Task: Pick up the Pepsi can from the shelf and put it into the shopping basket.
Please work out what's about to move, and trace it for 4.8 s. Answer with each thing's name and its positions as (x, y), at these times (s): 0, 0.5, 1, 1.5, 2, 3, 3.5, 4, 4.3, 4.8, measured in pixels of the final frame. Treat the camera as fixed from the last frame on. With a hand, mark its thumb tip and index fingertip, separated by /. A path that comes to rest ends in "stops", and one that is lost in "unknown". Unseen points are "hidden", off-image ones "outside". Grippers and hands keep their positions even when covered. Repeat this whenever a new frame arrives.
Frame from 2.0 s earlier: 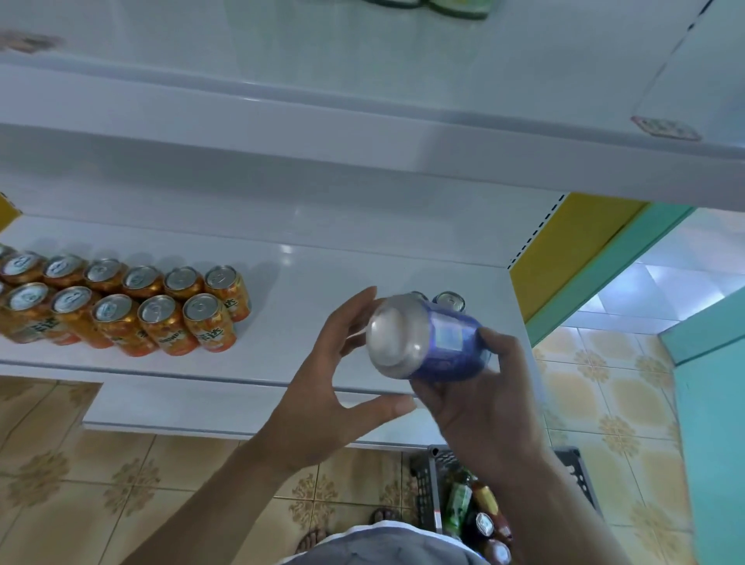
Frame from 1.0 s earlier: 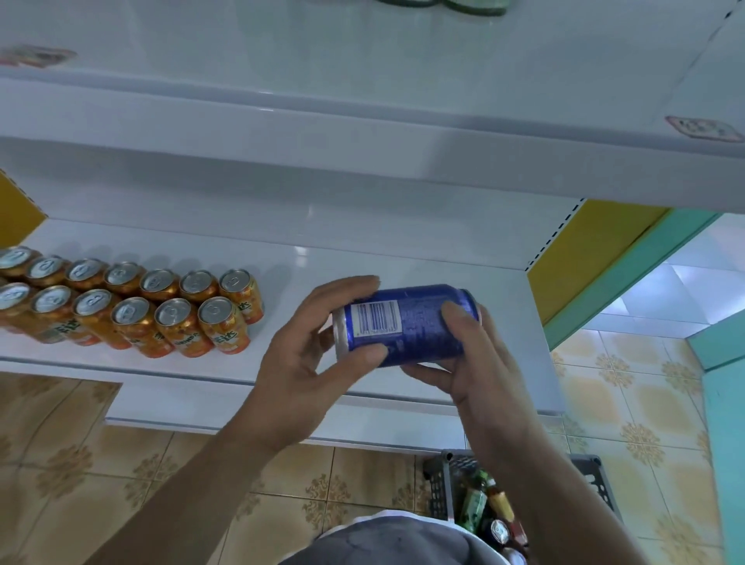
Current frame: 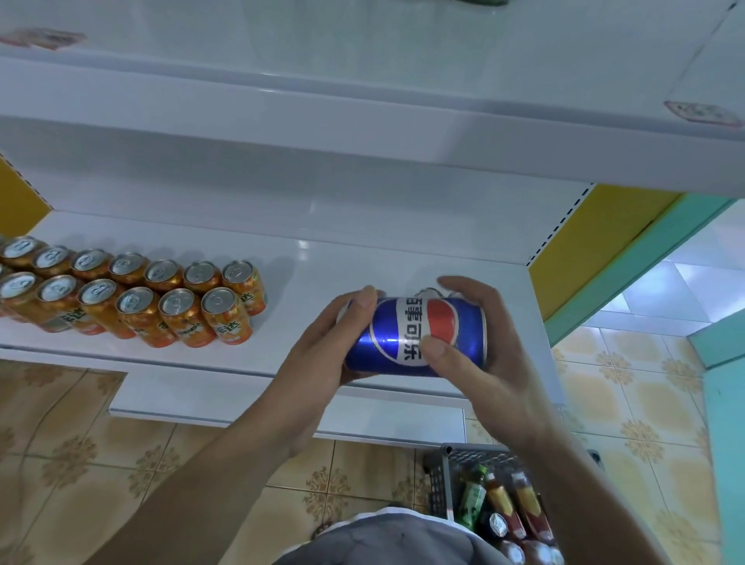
blue Pepsi can: (414, 335) (424, 327) (415, 334) (424, 371) (447, 517) (570, 534) (558, 523) (570, 555) stops
left hand: (365, 311)/(386, 288) (400, 324)/(387, 281) (368, 295)/(399, 315) (391, 360)/(412, 365) (418, 515)/(439, 534) outside outside (580, 558)/(576, 556) outside outside
right hand: (425, 336)/(439, 286) (451, 313)/(444, 287) (425, 341)/(444, 290) (430, 398)/(452, 331) (439, 553)/(447, 482) (564, 541)/(583, 527) (556, 528)/(573, 515) outside/(583, 546) outside/(589, 554) (638, 563)/(640, 561)

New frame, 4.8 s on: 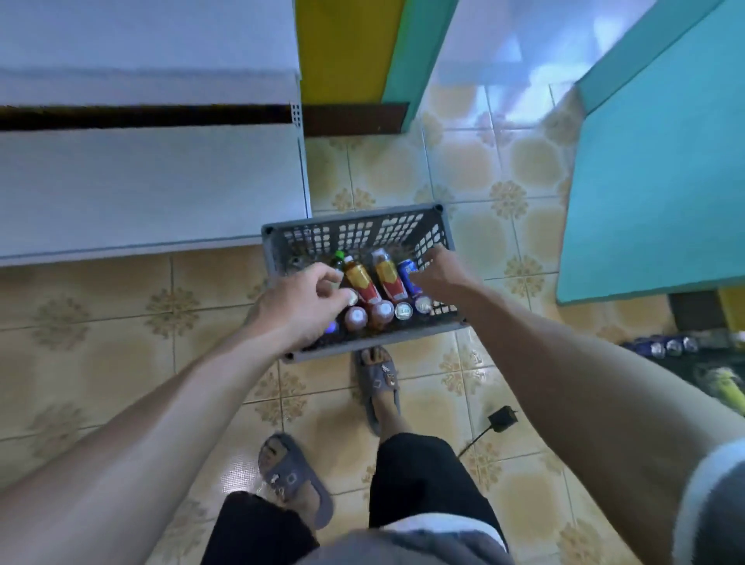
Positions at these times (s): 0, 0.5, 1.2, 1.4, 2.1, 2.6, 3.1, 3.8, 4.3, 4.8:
left hand: (352, 288)/(346, 279) outside outside outside unknown
right hand: (416, 273)/(420, 272) (46, 41)/(134, 10) outside outside unknown

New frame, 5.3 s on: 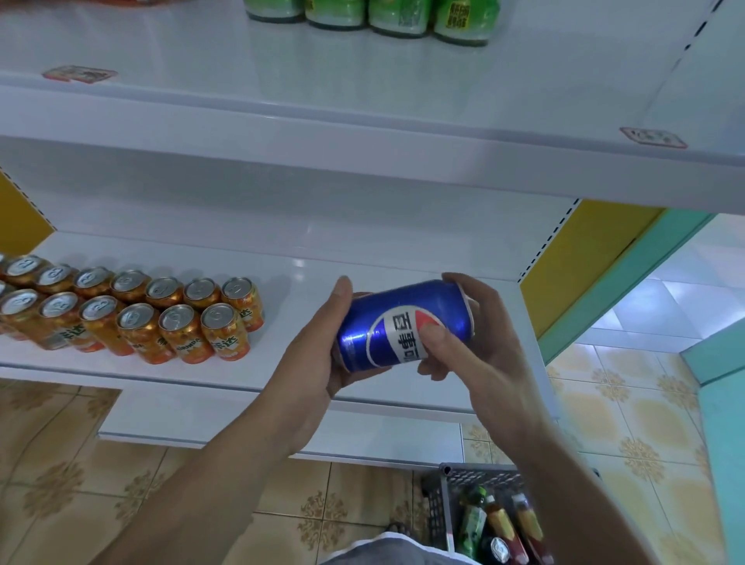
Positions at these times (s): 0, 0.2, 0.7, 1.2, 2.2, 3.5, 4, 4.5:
blue Pepsi can: (404, 325) (409, 322) (406, 324) (416, 335) (484, 542) (543, 546) (518, 512) (518, 512)
left hand: (351, 298)/(382, 295) (377, 315)/(375, 282) (347, 298)/(381, 303) (388, 329)/(426, 325) outside/(465, 543) outside/(557, 557) outside outside/(549, 559)
right hand: (415, 319)/(438, 280) (425, 301)/(439, 287) (416, 317)/(428, 295) (385, 372)/(431, 291) (521, 529)/(503, 563) (541, 553)/(553, 536) (570, 552)/(572, 544) (572, 521)/(570, 487)

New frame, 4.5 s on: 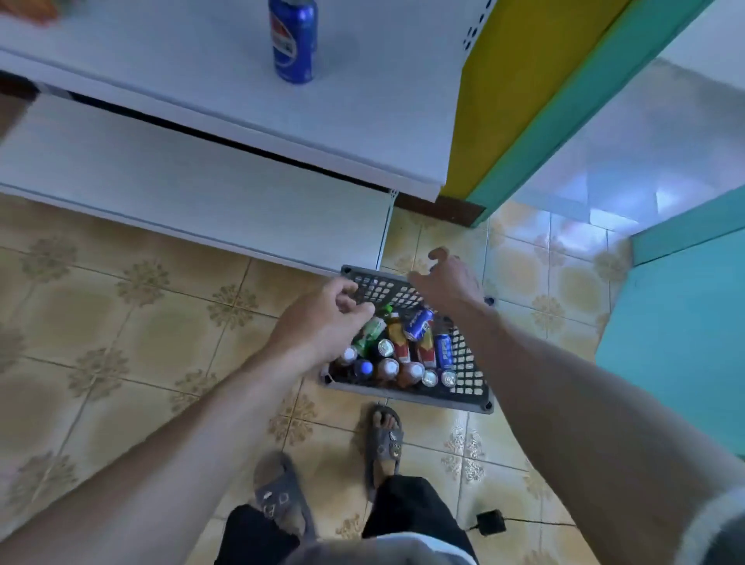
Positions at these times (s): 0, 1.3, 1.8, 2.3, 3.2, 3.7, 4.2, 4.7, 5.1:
blue Pepsi can: (293, 38) (198, 18) outside outside outside outside outside outside outside
left hand: (373, 299)/(361, 282) outside unknown
right hand: (413, 274)/(427, 252) outside unknown

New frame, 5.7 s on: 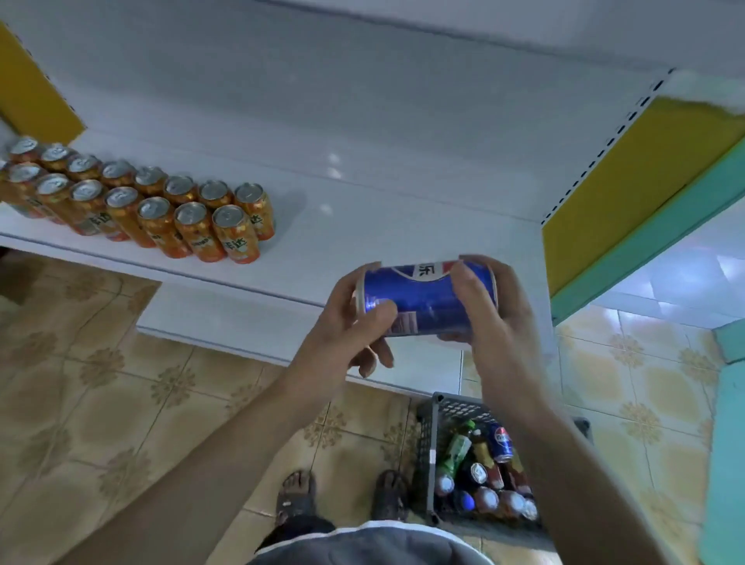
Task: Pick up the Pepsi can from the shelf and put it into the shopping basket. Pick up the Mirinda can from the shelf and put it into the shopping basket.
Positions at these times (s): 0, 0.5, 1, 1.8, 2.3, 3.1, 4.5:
blue Pepsi can: (426, 298) (429, 436) (537, 559) (515, 480) (523, 470) stops
orange Mirinda can: (235, 234) (235, 234) (235, 234) (235, 234) (235, 234) (235, 234) (167, 216)
left hand: (402, 303)/(392, 275) (431, 473)/(398, 419) outside/(471, 547) (532, 498)/(521, 493) (519, 496)/(507, 490) (272, 534)/(255, 487) (154, 252)/(150, 197)
right hand: (455, 262)/(454, 257) (452, 411)/(424, 440) (545, 547)/(542, 562) (516, 478)/(527, 477) (529, 481)/(532, 481) (310, 417)/(326, 379) (135, 229)/(167, 193)

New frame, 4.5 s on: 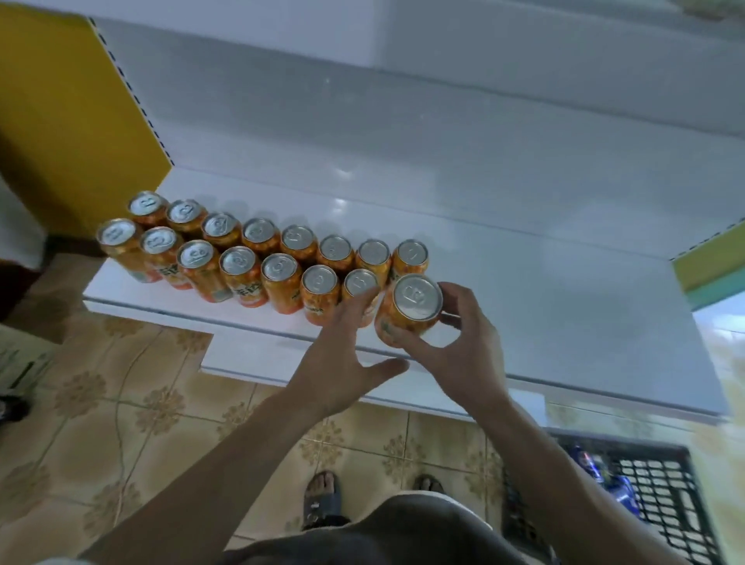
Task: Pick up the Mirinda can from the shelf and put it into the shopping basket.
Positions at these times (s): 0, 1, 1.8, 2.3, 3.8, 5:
orange Mirinda can: (409, 310) (494, 323) (492, 312) (495, 314) (506, 311) (673, 415)
left hand: (408, 357)/(381, 285) (504, 373)/(466, 259) (534, 371)/(525, 254) (487, 316)/(467, 249) (528, 296)/(477, 239) (705, 449)/(694, 368)
right hand: (388, 333)/(426, 290) (541, 302)/(504, 293) (526, 298)/(467, 299) (559, 300)/(534, 259) (546, 314)/(518, 280) (679, 400)/(643, 449)

